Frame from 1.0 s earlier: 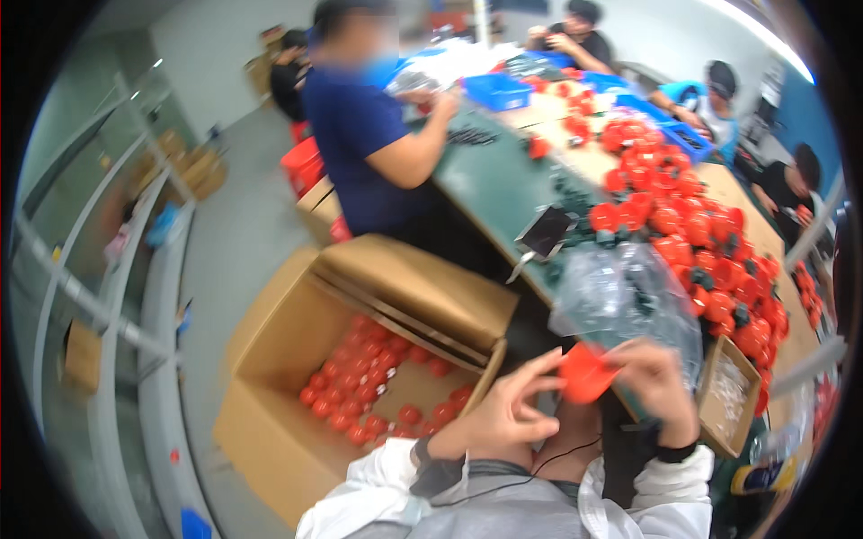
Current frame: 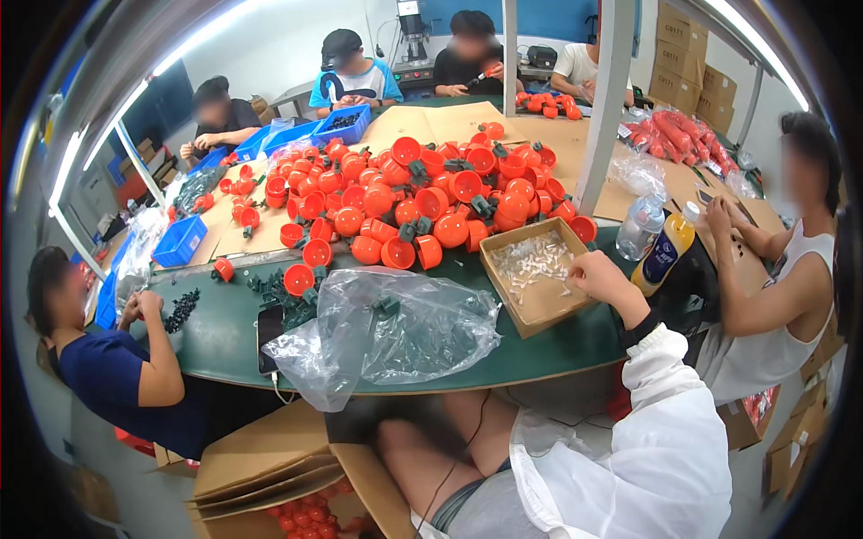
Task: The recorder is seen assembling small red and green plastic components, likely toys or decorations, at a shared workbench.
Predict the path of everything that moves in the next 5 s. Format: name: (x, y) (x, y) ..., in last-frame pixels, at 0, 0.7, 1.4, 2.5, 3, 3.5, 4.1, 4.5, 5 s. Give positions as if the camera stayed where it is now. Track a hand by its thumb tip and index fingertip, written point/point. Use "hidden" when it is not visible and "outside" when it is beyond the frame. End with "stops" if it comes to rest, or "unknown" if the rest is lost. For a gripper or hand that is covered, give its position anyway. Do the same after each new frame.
red plastic cup with tab: hidden (457, 469) (469, 466) (465, 460) (477, 463) (476, 460) (478, 434) (462, 419) (441, 436)
left hand: (272, 446)/(277, 434) (426, 457)/(458, 437) (441, 453)/(467, 431) (458, 437)/(461, 426) (479, 437)/(479, 429) (474, 435)/(478, 429) (454, 418)/(465, 401) (436, 411)/(439, 385) (415, 425)/(414, 400)
right hand: (575, 280)/(573, 276) (472, 440)/(466, 434) (461, 442)/(458, 435) (545, 255)/(538, 251) (541, 254)/(542, 247) (539, 257)/(532, 255) (542, 250)/(542, 246) (490, 351)/(485, 338) (434, 411)/(430, 405)

